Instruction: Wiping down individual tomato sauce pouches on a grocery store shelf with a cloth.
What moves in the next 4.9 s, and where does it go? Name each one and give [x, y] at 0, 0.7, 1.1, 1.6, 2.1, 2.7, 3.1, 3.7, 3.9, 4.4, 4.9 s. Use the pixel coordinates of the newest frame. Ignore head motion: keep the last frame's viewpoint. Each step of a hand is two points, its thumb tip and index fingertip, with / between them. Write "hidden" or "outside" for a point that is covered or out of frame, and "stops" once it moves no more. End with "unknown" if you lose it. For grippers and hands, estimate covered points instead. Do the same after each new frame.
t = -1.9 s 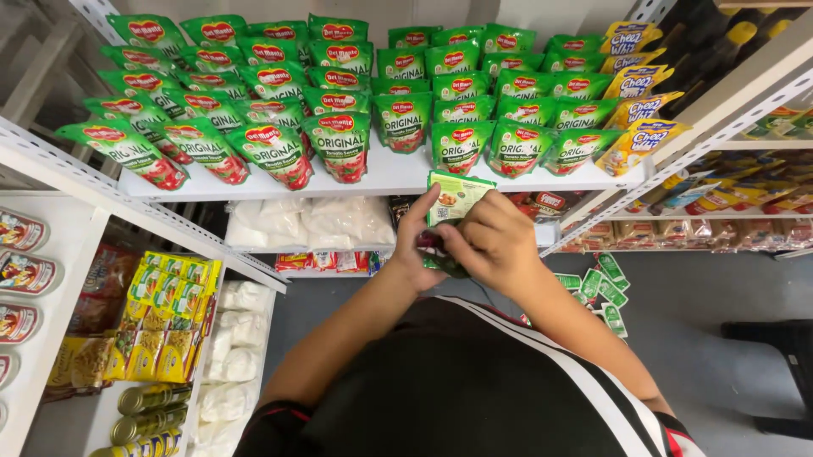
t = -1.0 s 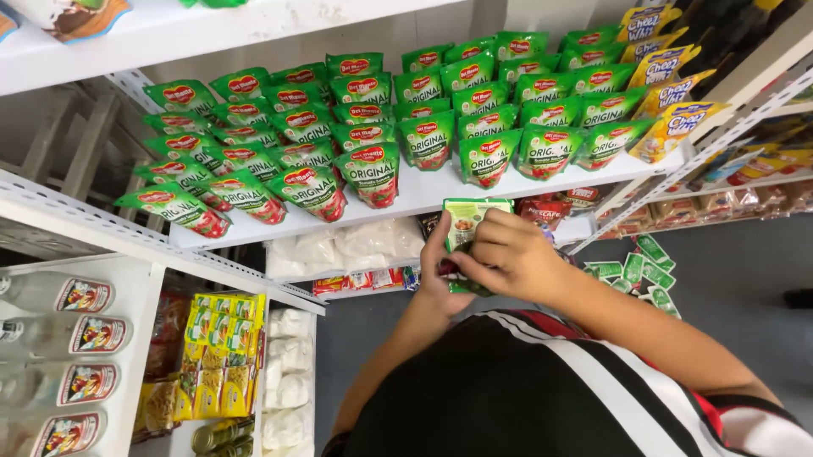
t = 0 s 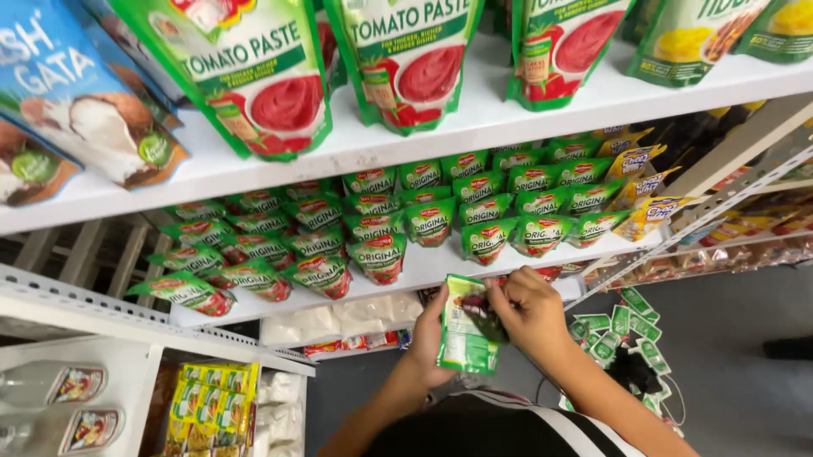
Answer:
green Del Monte tomato sauce pouch: [470, 325] [460, 296] [447, 284] [419, 278] [417, 297] [415, 305] [405, 307] [382, 295] [376, 297] [426, 327] [460, 307]
dark green patterned cloth: [484, 314] [469, 307] [460, 325] [467, 328] [477, 323] [481, 336] [468, 338] [439, 358] [476, 335] [410, 319] [442, 356]
left hand: [446, 287]/[481, 289] [431, 253]/[469, 259] [410, 258]/[435, 238] [384, 264]/[407, 231] [395, 309]/[407, 251] [395, 321]/[396, 259] [373, 314]/[376, 262] [336, 301]/[352, 251] [362, 303]/[345, 256] [376, 284]/[428, 265] [425, 303]/[454, 293]
right hand: [488, 285]/[506, 309] [476, 286]/[502, 311] [468, 298]/[490, 330] [478, 294]/[492, 329] [495, 278]/[493, 319] [505, 288]/[486, 324] [488, 284]/[469, 314] [460, 309]/[450, 351] [512, 293]/[501, 334] [420, 274]/[443, 309] [431, 323]/[460, 347]

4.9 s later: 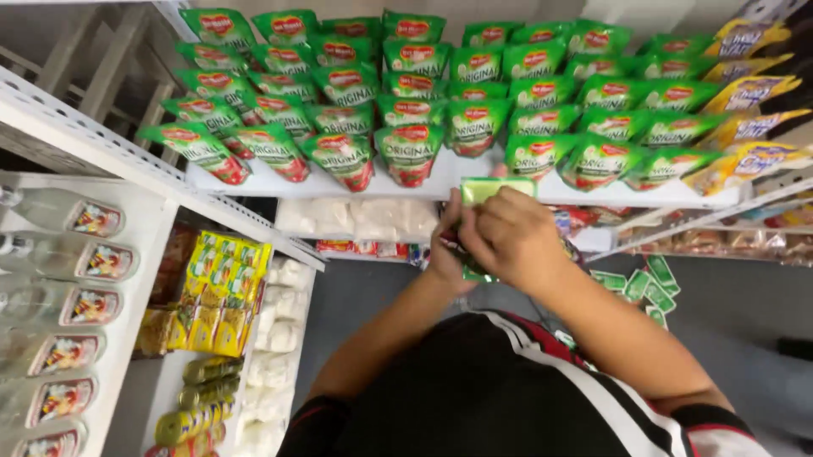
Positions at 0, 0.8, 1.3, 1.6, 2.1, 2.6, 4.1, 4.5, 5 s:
green Del Monte tomato sauce pouch: [488, 213] [534, 249] [539, 241] [495, 214] [496, 164] [474, 156] hidden hidden hidden
green Del Monte tomato sauce pouch: [535, 156] [535, 156] [535, 156] [535, 156] [535, 156] [535, 156] [535, 156] [535, 156] [547, 140]
dark green patterned cloth: [465, 246] [530, 234] [539, 247] [519, 221] [527, 233] [495, 221] [464, 192] [514, 189] [558, 199]
left hand: [451, 203]/[485, 197] [480, 210]/[514, 202] [484, 208]/[526, 201] [446, 197]/[468, 169] [509, 164]/[477, 119] [457, 141]/[457, 138] [456, 119]/[455, 109] [503, 132]/[506, 123] [545, 126]/[546, 110]
right hand: [461, 210]/[487, 241] [517, 189]/[550, 208] [531, 200]/[551, 232] [503, 240]/[516, 196] [503, 199]/[523, 175] [485, 187]/[509, 161] [450, 203]/[466, 164] [494, 199]/[515, 161] [535, 209]/[557, 164]

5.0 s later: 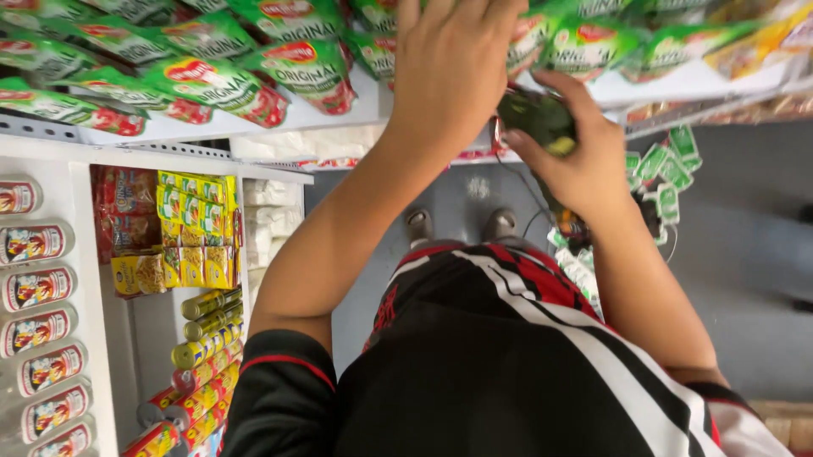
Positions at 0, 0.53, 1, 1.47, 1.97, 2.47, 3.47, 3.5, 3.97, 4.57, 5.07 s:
green Del Monte tomato sauce pouch: [527, 41] [542, 82] [488, 114] [476, 140] [469, 145] [463, 150] [446, 125] [441, 118] [437, 102] [468, 141] [456, 124]
dark green patterned cloth: [541, 127] [561, 175] [540, 191] [512, 116] [495, 113] [457, 160] [431, 120] [424, 123] [412, 149] [488, 80] [417, 143]
left hand: [518, 25]/[517, 0] [557, 49]/[562, 25] [441, 119]/[467, 109] [432, 132]/[477, 112] unknown
right hand: [511, 142]/[541, 77] [557, 165]/[551, 90] [540, 142]/[524, 124] [500, 142]/[529, 81] [482, 152]/[506, 99] [467, 195]/[467, 166] [443, 152]/[439, 126] [435, 159]/[431, 133] [424, 181]/[424, 152] [461, 113]/[473, 111] [419, 160]/[426, 144]

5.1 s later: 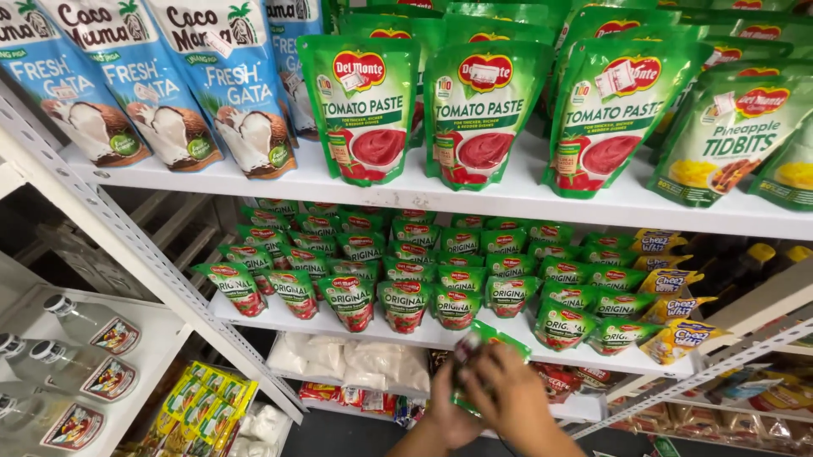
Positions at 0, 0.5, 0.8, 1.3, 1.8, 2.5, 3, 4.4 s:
green Del Monte tomato sauce pouch: [490, 363] [478, 366] [494, 372] [508, 352] [549, 322] [579, 339] [578, 355] [581, 392]
dark green patterned cloth: [469, 366] [471, 382] [480, 368] [488, 375] [572, 358] [585, 390] [620, 414] [631, 365]
left hand: [456, 349]/[481, 356] [448, 350]/[479, 353] [458, 356]/[485, 357] [471, 339]/[501, 353] [499, 305]/[543, 306] [523, 339]/[570, 342] [534, 357]/[580, 355] [525, 372]/[578, 373]
right hand: [469, 378]/[474, 368] [470, 400]/[474, 392] [476, 385]/[482, 372] [488, 398]/[492, 383] [553, 381]/[571, 369] [589, 413]/[578, 400] [630, 446]/[617, 434] [612, 391]/[611, 383]

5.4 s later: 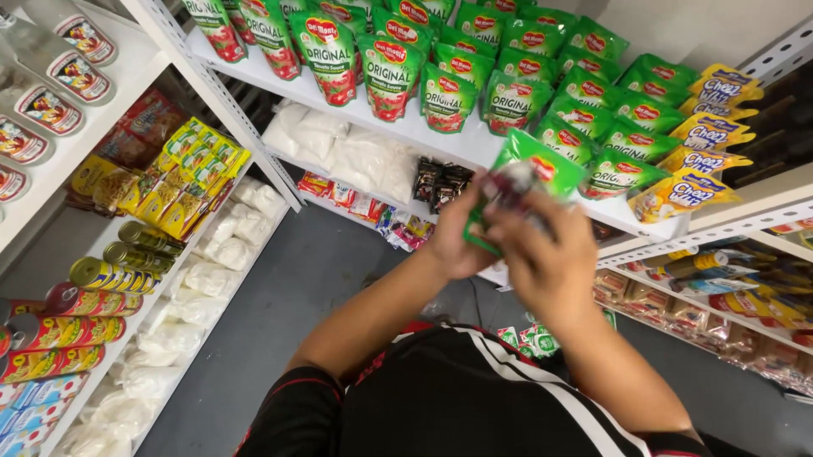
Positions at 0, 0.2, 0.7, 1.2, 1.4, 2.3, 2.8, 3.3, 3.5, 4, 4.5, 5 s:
green Del Monte tomato sauce pouch: [525, 188] [507, 187] [508, 195] [496, 201] [479, 162] [427, 150] [412, 156] [411, 172] [431, 196] [449, 202] [499, 223] [517, 219]
dark green patterned cloth: [511, 198] [538, 207] [556, 187] [536, 160] [470, 188] [414, 175] [424, 180] [447, 208] [456, 257] [465, 221] [496, 206] [489, 240]
left hand: [468, 167]/[528, 183] [459, 158]/[517, 166] [467, 163]/[522, 178] [473, 164]/[512, 174] [445, 134]/[487, 155] [395, 124]/[438, 152] [387, 127]/[430, 140] [380, 144]/[423, 155] [400, 174]/[440, 181] [440, 184]/[468, 162] [459, 188]/[504, 206] [485, 183]/[528, 187]
right hand: [496, 226]/[496, 215] [528, 228]/[526, 221] [540, 201]/[536, 190] [513, 178]/[515, 170] [460, 205]/[458, 195] [403, 193]/[407, 188] [410, 196]/[412, 186] [446, 210]/[442, 210] [501, 215]/[490, 207] [439, 216]/[469, 196] [477, 227]/[483, 207] [488, 263]/[483, 247]

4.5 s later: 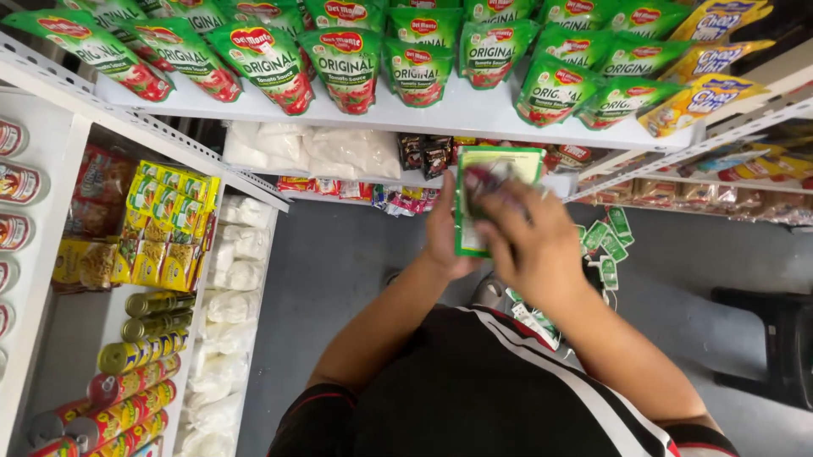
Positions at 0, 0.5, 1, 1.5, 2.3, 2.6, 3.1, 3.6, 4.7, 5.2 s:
green Del Monte tomato sauce pouch: [495, 198] [515, 190] [513, 195] [495, 178] [416, 135] [404, 158] [404, 153] [405, 160] [413, 181] [412, 178]
dark green patterned cloth: [493, 193] [498, 232] [510, 245] [498, 237] [367, 144] [417, 114] [414, 100] [349, 165] [451, 169] [422, 147]
left hand: [441, 173]/[495, 178] [470, 165]/[516, 151] [450, 165]/[515, 169] [447, 150]/[499, 147] [385, 115]/[421, 117] [380, 113]/[424, 119] [394, 115]/[419, 108] [372, 140]/[411, 145] [387, 139]/[434, 147] [397, 129]/[426, 144]
right hand: [480, 222]/[480, 199] [504, 257]/[494, 243] [523, 256]/[507, 245] [511, 254]/[494, 241] [377, 171]/[368, 147] [403, 132]/[400, 113] [393, 139]/[389, 114] [348, 197]/[339, 174] [432, 171]/[434, 156] [410, 161]/[411, 141]

